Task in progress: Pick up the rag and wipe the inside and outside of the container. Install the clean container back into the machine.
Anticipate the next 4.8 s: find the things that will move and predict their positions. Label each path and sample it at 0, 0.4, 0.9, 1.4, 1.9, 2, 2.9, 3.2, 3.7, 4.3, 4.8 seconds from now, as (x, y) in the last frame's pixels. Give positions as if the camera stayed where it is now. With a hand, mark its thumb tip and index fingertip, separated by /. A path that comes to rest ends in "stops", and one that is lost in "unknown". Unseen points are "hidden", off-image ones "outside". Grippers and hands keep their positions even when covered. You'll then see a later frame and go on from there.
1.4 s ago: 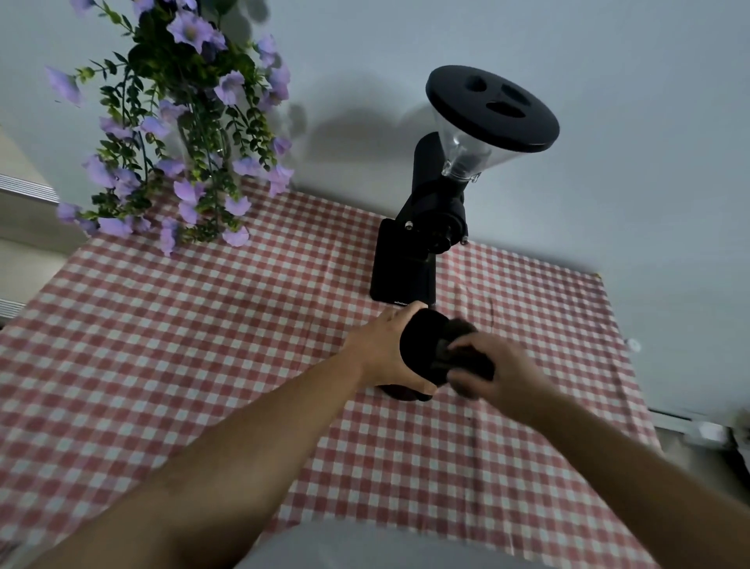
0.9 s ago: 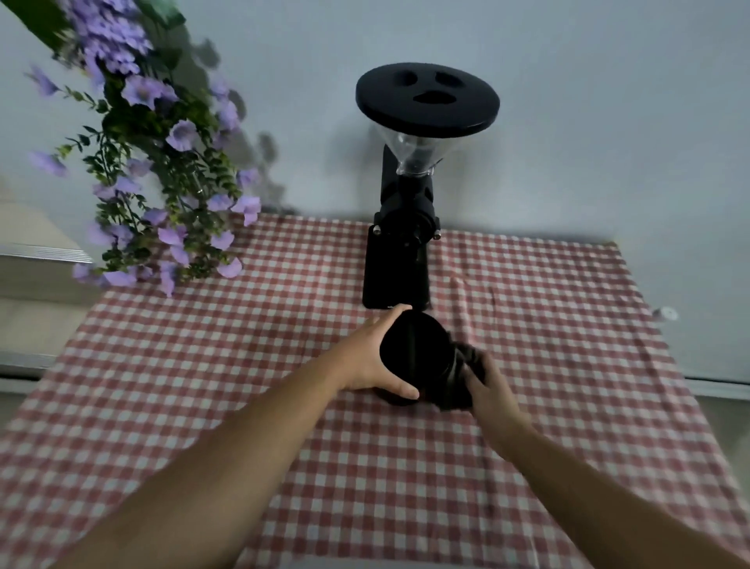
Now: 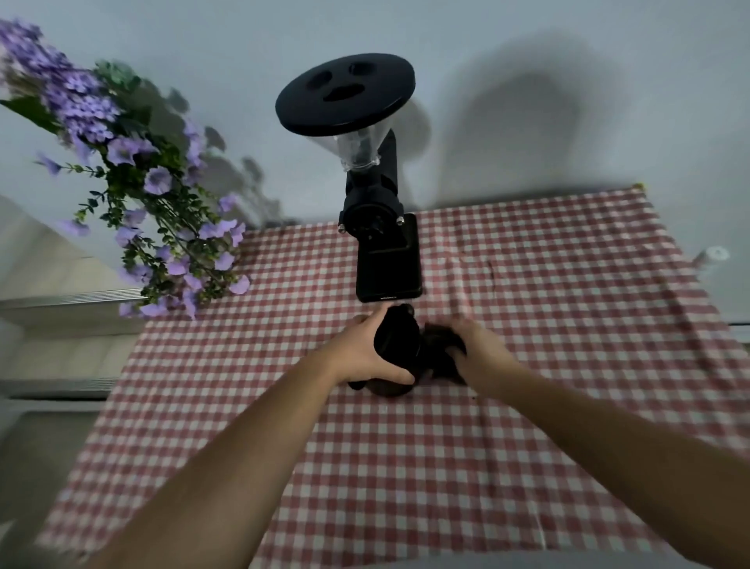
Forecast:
black round container: (395, 348) (401, 354) (386, 365) (388, 358) (384, 349) (381, 349) (385, 340) (378, 341) (382, 335) (388, 310) (385, 311)
dark gray rag: (443, 353) (454, 345) (452, 351) (445, 331) (425, 321) (420, 341) (464, 336) (466, 347) stops
left hand: (413, 380)/(399, 298) (398, 396)/(413, 312) (376, 400)/(356, 302) (404, 386)/(353, 292) (421, 380)/(371, 311) (413, 380)/(367, 308) (385, 379)/(365, 286) (378, 372)/(344, 351) (337, 340)/(336, 328) (343, 302)/(351, 290) (343, 304)/(343, 290)
right hand: (451, 340)/(434, 315) (462, 333)/(452, 313) (454, 334)/(447, 321) (451, 321)/(439, 300) (428, 317)/(412, 292) (424, 348)/(404, 322) (466, 349)/(439, 323) (419, 290)/(400, 281) (414, 299)/(409, 307) (422, 294)/(418, 296) (421, 297)/(420, 283)

